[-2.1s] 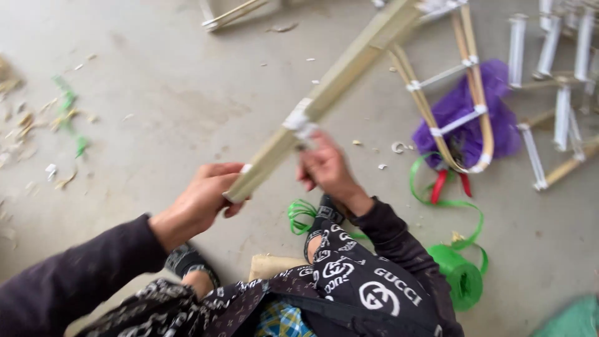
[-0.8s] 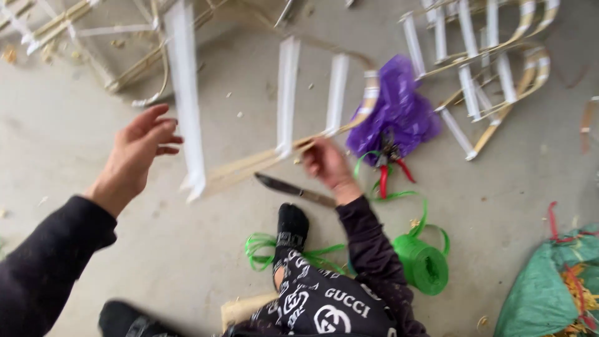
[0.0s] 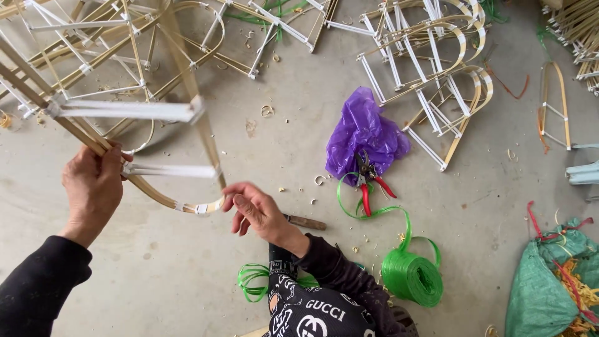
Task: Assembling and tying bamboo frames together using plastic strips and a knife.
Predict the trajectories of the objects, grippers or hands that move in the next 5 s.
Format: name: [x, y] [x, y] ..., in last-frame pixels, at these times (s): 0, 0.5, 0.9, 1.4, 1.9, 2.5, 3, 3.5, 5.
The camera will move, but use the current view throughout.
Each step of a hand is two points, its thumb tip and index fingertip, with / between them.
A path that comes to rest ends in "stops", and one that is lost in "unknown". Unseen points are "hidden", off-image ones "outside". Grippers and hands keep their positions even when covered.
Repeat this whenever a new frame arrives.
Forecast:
U-shaped bamboo frame with white crossbars: [126, 103] [252, 96] [290, 144] [273, 129] [169, 157] [168, 169] [81, 181] [132, 164] [272, 138]
left hand: [116, 147]/[121, 154] [211, 179]/[188, 156] [234, 221]/[205, 184] [196, 196]/[204, 160] [207, 217]/[207, 204] [177, 207]/[177, 195] [105, 186]/[95, 164] [103, 194]/[96, 167] [209, 228]/[217, 233]
right hand: [239, 198]/[226, 193] [265, 172]/[256, 170] [253, 193]/[258, 168] [245, 207]/[239, 202] [215, 224]/[209, 236] [217, 232]/[226, 237] [252, 216]/[256, 227] [246, 195]/[240, 188] [233, 211]/[231, 194]

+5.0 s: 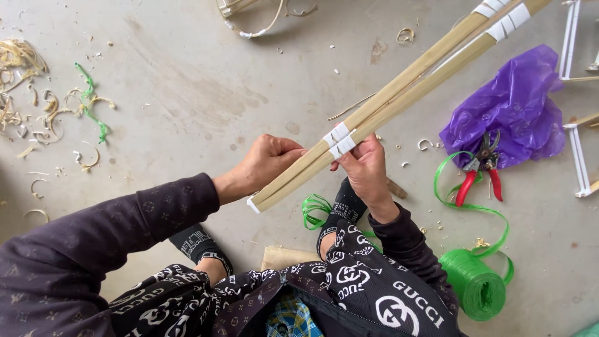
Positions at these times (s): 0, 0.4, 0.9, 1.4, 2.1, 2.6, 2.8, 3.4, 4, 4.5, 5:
U-shaped bamboo frame with white crossbars: [421, 80] [388, 79] [302, 95] [186, 185] [257, 314] [200, 311] [121, 276] [201, 210] [260, 220] [271, 225] [266, 224]
knife with wooden handle: [393, 186] [393, 186] [393, 186] [393, 186] [393, 186] [377, 145] [374, 136] [340, 213] [230, 299] [226, 331] [236, 333]
left hand: [305, 154]/[309, 161] [232, 93]/[235, 111] [257, 66]/[275, 78] outside outside/[195, 327] outside outside/[155, 318] [198, 277]/[208, 275] [203, 295]/[219, 282] [207, 292]/[226, 279] [207, 296]/[228, 281]
right hand: [336, 147]/[340, 127] [330, 151]/[334, 135] [297, 169]/[294, 150] [276, 203]/[252, 189] [363, 231]/[345, 218] [367, 105]/[368, 98] [365, 135]/[375, 125] [330, 195]/[327, 186] [227, 281]/[227, 271] [230, 314]/[227, 297] [236, 322]/[231, 294]

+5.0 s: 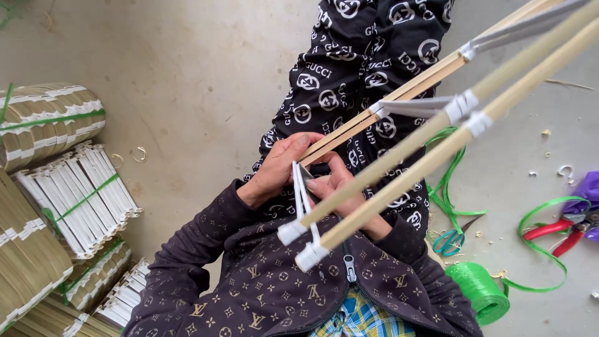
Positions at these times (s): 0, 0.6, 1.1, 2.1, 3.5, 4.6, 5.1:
U-shaped bamboo frame with white crossbars: [435, 112] [412, 158] [455, 143] [459, 181] [440, 202] [433, 186] [450, 191]
knife with wooden handle: [316, 190] [351, 186] [365, 188] [317, 189] [331, 193] [329, 188] [314, 197]
left hand: [305, 137]/[324, 140] [276, 160]/[295, 164] [294, 147]/[311, 157] [294, 150]/[308, 158] [268, 183]/[285, 192] [274, 184]/[291, 190] [280, 168]/[298, 178]
right hand: [308, 182]/[312, 154] [343, 165]/[341, 150] [357, 159]/[367, 131] [321, 180]/[321, 150] [326, 197]/[322, 178] [322, 193]/[320, 173] [311, 195]/[308, 166]

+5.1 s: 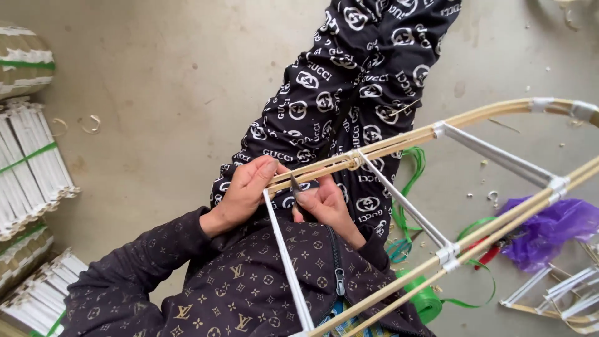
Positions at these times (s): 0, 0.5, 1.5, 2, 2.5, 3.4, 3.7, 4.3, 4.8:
U-shaped bamboo frame with white crossbars: [426, 206] [373, 213] [370, 213] [367, 184] [387, 185] [334, 30] [330, 93] [335, 187] [349, 201]
knife with wooden handle: [299, 198] [309, 201] [309, 207] [307, 198] [319, 199] [382, 205] [406, 207] [351, 201] [333, 209]
left hand: [272, 166]/[286, 178] [232, 186]/[247, 198] [226, 185]/[240, 197] [271, 186]/[280, 195] [279, 181]/[294, 183] [305, 142]/[320, 152] [276, 157]/[289, 162] [301, 147]/[300, 170] [313, 149]/[312, 175]
right hand: [298, 196]/[297, 167] [310, 191]/[303, 179] [309, 193]/[300, 183] [308, 184]/[299, 168] [305, 212]/[331, 176] [380, 145]/[379, 123] [411, 155]/[409, 117] [354, 170]/[342, 148] [323, 189]/[316, 167]

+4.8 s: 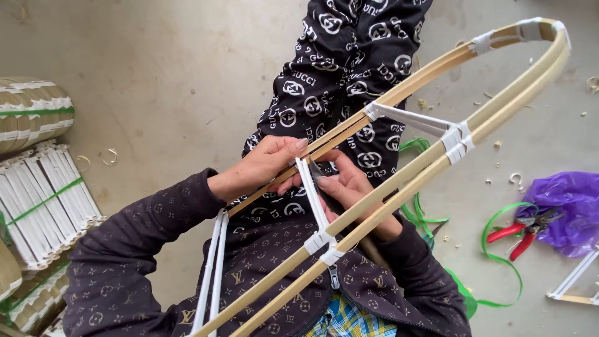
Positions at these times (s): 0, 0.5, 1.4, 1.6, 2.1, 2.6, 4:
U-shaped bamboo frame with white crossbars: [346, 187] [334, 217] [372, 228] [369, 227] [369, 225] [334, 218] [341, 236]
knife with wooden handle: [332, 198] [313, 209] [326, 197] [325, 198] [326, 197] [346, 198] [316, 203]
left hand: [303, 141]/[308, 168] [293, 161]/[287, 184] [319, 147]/[310, 168] [310, 153]/[301, 173] [314, 152]/[308, 175] [281, 159]/[274, 185] [292, 169]/[285, 191]
right hand: [319, 179]/[311, 160] [309, 198]/[305, 175] [327, 186]/[328, 156] [328, 195]/[327, 168] [325, 189]/[326, 159] [342, 175]/[336, 158] [317, 191]/[313, 176]

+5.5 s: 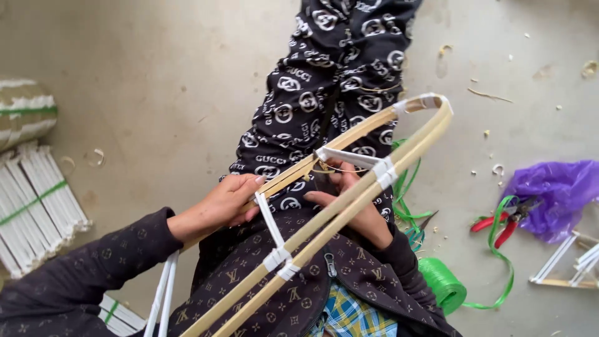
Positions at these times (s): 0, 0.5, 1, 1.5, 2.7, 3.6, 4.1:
U-shaped bamboo frame with white crossbars: [295, 215] [266, 166] [242, 136] [295, 187] [270, 229] [261, 243] [243, 243]
knife with wooden handle: hidden hidden [402, 170] [378, 174] [344, 222] [348, 229] [361, 199]
left hand: [263, 178]/[257, 203] [269, 169]/[275, 190] [269, 157]/[276, 181] [257, 168]/[276, 187] [286, 179]/[306, 169] [275, 184]/[292, 173] [256, 192]/[275, 186]
right hand: [311, 196]/[322, 162] [329, 168]/[330, 145] [400, 96]/[442, 53] [373, 120]/[353, 140] [318, 185]/[304, 165] [306, 184]/[288, 165] [335, 157]/[329, 143]

